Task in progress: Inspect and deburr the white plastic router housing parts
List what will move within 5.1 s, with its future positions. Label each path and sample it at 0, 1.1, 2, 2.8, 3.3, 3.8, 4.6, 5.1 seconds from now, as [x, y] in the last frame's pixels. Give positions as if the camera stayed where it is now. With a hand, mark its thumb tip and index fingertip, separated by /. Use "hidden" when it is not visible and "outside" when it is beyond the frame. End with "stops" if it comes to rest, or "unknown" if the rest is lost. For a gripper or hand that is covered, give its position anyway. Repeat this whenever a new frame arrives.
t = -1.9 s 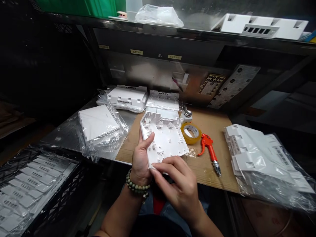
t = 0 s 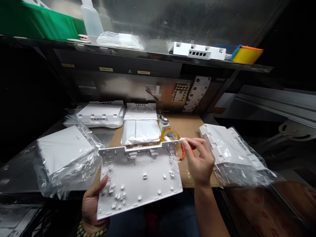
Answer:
white plastic router housing: [140, 178] [148, 175] [141, 150] [136, 157] [125, 193] outside [74, 232] outside
small white deburring pad: [182, 140] [153, 143] [150, 153] [171, 138] hidden hidden hidden hidden
red air blow gun: [183, 153] [183, 153] [183, 153] [183, 153] [187, 148] [155, 225] outside outside
left hand: [110, 178]/[117, 169] [149, 168]/[136, 146] [149, 166]/[144, 144] [145, 159]/[132, 137] [71, 194]/[104, 168] outside outside outside
right hand: [185, 143]/[183, 140] [157, 147]/[153, 143] [156, 154]/[154, 153] [171, 134]/[174, 135] [190, 153]/[192, 153] [171, 205]/[158, 215] outside/[154, 233] outside

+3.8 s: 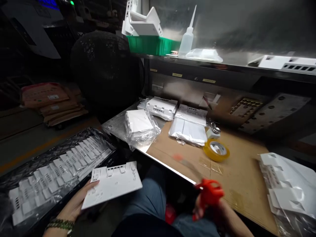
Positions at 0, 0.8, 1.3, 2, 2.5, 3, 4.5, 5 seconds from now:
white plastic router housing: [114, 184] [125, 174] [119, 174] [160, 173] [205, 171] [243, 180] [189, 153] [222, 161]
red air blow gun: [209, 193] [178, 208] [174, 217] [253, 167] [238, 165] stops
clear plastic bag: hidden hidden hidden hidden [190, 130] [190, 130] [194, 129] [205, 139]
left hand: [102, 183]/[99, 177] [117, 178]/[117, 175] [115, 183]/[116, 177] unknown
right hand: [213, 198]/[195, 200] [178, 212]/[182, 215] [171, 231]/[180, 229] [248, 163]/[243, 168] [246, 184]/[223, 175] [295, 211]/[271, 193] [219, 152]/[215, 148] [224, 184]/[235, 176]

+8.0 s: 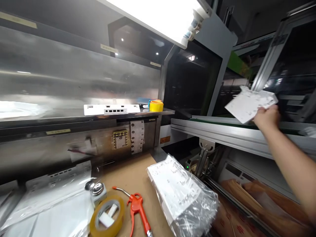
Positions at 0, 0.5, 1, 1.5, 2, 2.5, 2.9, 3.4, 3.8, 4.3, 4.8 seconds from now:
white plastic router housing: [249, 104] outside hidden outside outside hidden hidden hidden hidden outside outside
small white deburring pad: hidden hidden hidden hidden hidden [107, 210] [105, 212] outside hidden hidden outside
right hand: [255, 106]/[262, 106] outside outside outside outside [100, 213]/[108, 211] [102, 217]/[102, 210] unknown

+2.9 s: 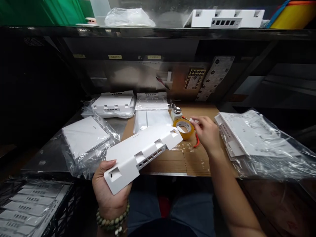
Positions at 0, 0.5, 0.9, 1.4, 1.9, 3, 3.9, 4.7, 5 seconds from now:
white plastic router housing: [142, 155] [142, 153] [142, 154] [154, 155] [160, 153] [161, 155] [161, 159] [171, 158] [178, 159]
small white deburring pad: [192, 121] [164, 151] [158, 158] [174, 161] [211, 154] [205, 146] [208, 149] [215, 147] [218, 148]
left hand: [115, 160]/[116, 146] [128, 165]/[119, 149] [131, 166]/[121, 149] [127, 158]/[129, 146] [121, 149]/[136, 142] [105, 162]/[136, 146] [103, 171]/[138, 156] [150, 164]/[154, 161] [133, 172]/[152, 149]
right hand: [191, 122]/[188, 120] [166, 154]/[163, 150] [164, 159]/[161, 155] [176, 165]/[176, 162] [213, 153]/[213, 149] [206, 146]/[197, 143] [208, 149]/[200, 147] [219, 147]/[213, 146] [224, 148]/[215, 147]

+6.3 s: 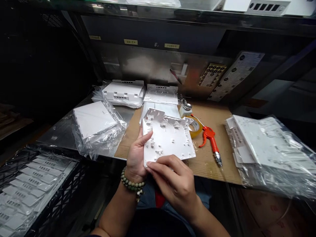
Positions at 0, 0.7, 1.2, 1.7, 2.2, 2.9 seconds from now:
white plastic router housing: [168, 138] [147, 137] [142, 140] [146, 157] [160, 155] [182, 153]
small white deburring pad: [147, 165] [206, 146] [190, 150] [203, 126] [212, 129] [195, 133]
left hand: [152, 131]/[153, 122] [120, 130]/[128, 123] [117, 134]/[122, 126] [120, 152]/[118, 135] [141, 154]/[132, 131] [182, 153]/[172, 129]
right hand: [154, 169]/[149, 164] [207, 149]/[204, 146] [195, 153]/[191, 150] [212, 131]/[209, 126] [214, 131]/[213, 128] [198, 139]/[201, 133]

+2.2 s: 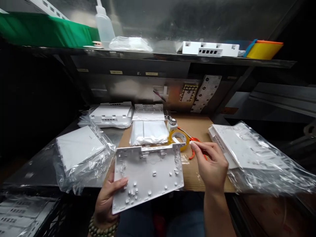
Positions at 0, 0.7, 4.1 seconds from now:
white plastic router housing: [149, 176] [166, 171] hidden
small white deburring pad: [191, 143] [172, 151] hidden
red air blow gun: [195, 142] [195, 142] [201, 148]
left hand: [129, 178]/[119, 154] [165, 171]/[156, 148] unknown
right hand: [193, 144]/[192, 142] [176, 156]/[175, 152] [196, 147]/[198, 144]

